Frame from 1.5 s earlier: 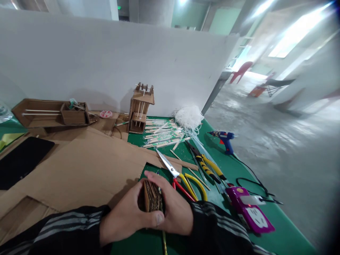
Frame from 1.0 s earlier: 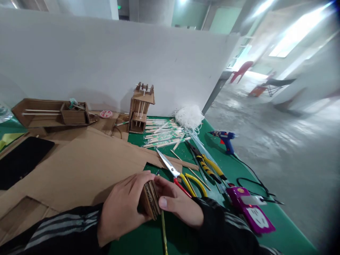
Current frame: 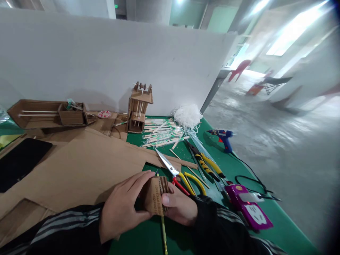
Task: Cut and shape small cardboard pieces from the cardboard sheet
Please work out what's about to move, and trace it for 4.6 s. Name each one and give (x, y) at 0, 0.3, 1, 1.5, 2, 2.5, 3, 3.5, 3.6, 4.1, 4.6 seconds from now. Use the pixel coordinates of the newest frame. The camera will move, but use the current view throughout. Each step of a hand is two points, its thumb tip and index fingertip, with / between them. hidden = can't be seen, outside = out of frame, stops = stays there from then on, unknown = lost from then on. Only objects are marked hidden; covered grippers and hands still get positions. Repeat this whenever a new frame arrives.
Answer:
stack of small cardboard pieces: (158, 196) (158, 198) (159, 203) (159, 203) (157, 203) (150, 188) (147, 195) (153, 198) (153, 200) (158, 196) (156, 203)
left hand: (141, 204)/(153, 173) (142, 206)/(154, 176) (147, 207)/(158, 181) (148, 212)/(160, 183) (147, 205)/(159, 181) (156, 207)/(151, 170) (159, 234)/(151, 177) (154, 221)/(156, 178) (156, 224)/(157, 183) (158, 217)/(160, 182) (161, 228)/(160, 184)
right hand: (162, 200)/(146, 188) (162, 205)/(146, 198) (160, 211)/(146, 202) (153, 211)/(142, 192) (154, 207)/(141, 195) (161, 181)/(140, 188) (157, 198)/(143, 202) (151, 198)/(150, 186) (151, 200)/(148, 188) (144, 200)/(151, 188) (156, 218)/(145, 189)

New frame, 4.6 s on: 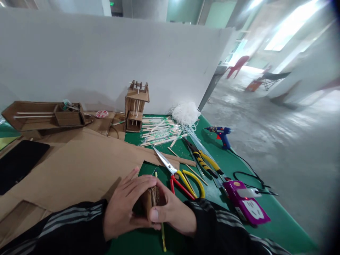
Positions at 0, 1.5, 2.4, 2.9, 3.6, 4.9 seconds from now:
stack of small cardboard pieces: (152, 201) (151, 197) (155, 194) (158, 190) (155, 193) (144, 190)
left hand: (158, 225)/(157, 182) (159, 223)/(155, 176) (156, 219)/(154, 175) (152, 212)/(150, 172) (156, 220)/(154, 172) (151, 203)/(147, 174)
right hand: (151, 216)/(142, 188) (145, 201)/(140, 190) (153, 192)/(139, 190) (166, 177)/(143, 187) (145, 201)/(145, 179) (145, 210)/(146, 167)

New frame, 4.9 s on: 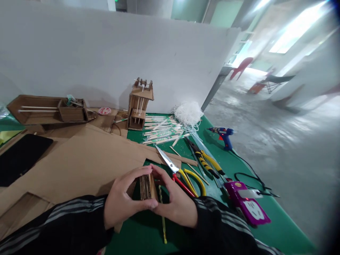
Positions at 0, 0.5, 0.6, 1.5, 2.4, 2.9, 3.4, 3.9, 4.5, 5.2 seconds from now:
stack of small cardboard pieces: (148, 187) (146, 185) (145, 186) (146, 189) (147, 190) (148, 193) (148, 201) (149, 202) (146, 188) (146, 184)
left hand: (154, 200)/(151, 172) (142, 170)/(147, 162) (141, 170)/(148, 163) (150, 181)/(149, 165) (151, 186)/(151, 167) (152, 185)/(155, 171) (155, 193)/(160, 184) (154, 191)/(159, 186) (145, 172)/(152, 167) (141, 170)/(144, 163)
right hand: (148, 207)/(150, 165) (146, 214)/(147, 168) (147, 206)/(146, 171) (155, 191)/(146, 174) (158, 191)/(148, 174) (156, 196)/(147, 174) (152, 214)/(144, 183) (149, 221)/(144, 181) (147, 225)/(150, 164) (152, 191)/(144, 171)

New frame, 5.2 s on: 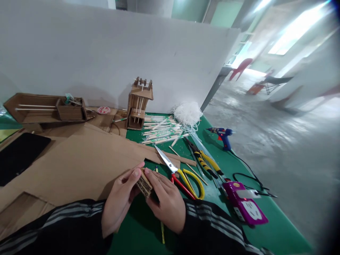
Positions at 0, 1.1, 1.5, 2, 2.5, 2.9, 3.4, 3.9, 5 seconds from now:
stack of small cardboard pieces: (144, 183) (150, 189) (150, 187) (153, 202) (153, 223) (153, 211) (160, 205) (161, 208) (162, 210)
left hand: (140, 170)/(143, 163) (140, 196)/(148, 183) (144, 195)/(151, 176) (147, 209)/(159, 187) (151, 230)/(163, 191) (152, 196)/(162, 185) (159, 181)/(170, 176) (162, 187)/(171, 180) (162, 188)/(171, 180)
right hand: (150, 191)/(143, 171) (154, 198)/(151, 176) (149, 201)/(153, 186) (160, 204)/(155, 192) (161, 216)/(145, 209) (157, 199)/(140, 191) (163, 189)/(151, 192) (164, 190)/(154, 195) (164, 190)/(148, 195)

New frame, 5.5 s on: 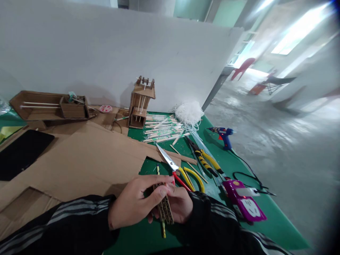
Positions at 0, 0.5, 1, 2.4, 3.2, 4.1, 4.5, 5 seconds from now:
stack of small cardboard pieces: (164, 205) (164, 205) (163, 197) (155, 168) (157, 169) (163, 194) (161, 184) (160, 184)
left hand: (166, 187)/(174, 177) (170, 200)/(176, 179) (170, 188)/(173, 174) (151, 160)/(152, 157) (156, 185)/(158, 155) (149, 203)/(169, 182) (153, 196)/(160, 165) (157, 194)/(161, 164)
right hand: (165, 184)/(154, 193) (165, 186)/(152, 190) (164, 179)/(153, 186) (161, 177)/(163, 164) (159, 174)/(161, 167) (167, 180)/(171, 188) (174, 166)/(157, 176) (167, 168)/(149, 170)

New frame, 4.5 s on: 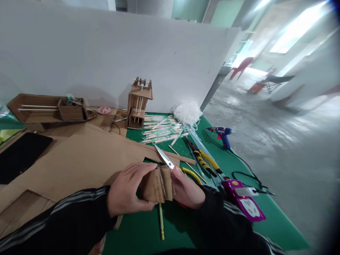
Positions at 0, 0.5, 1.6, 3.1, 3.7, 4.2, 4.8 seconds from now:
stack of small cardboard pieces: (158, 185) (157, 185) (158, 196) (138, 166) (137, 168) (143, 170) (155, 191)
left hand: (151, 197)/(157, 166) (154, 195)/(158, 165) (155, 204)/(163, 173) (140, 163)/(148, 153) (141, 168)/(150, 154) (153, 185)/(148, 154) (155, 201)/(161, 168)
right hand: (170, 166)/(154, 176) (164, 169)/(146, 171) (153, 203)/(144, 185) unknown

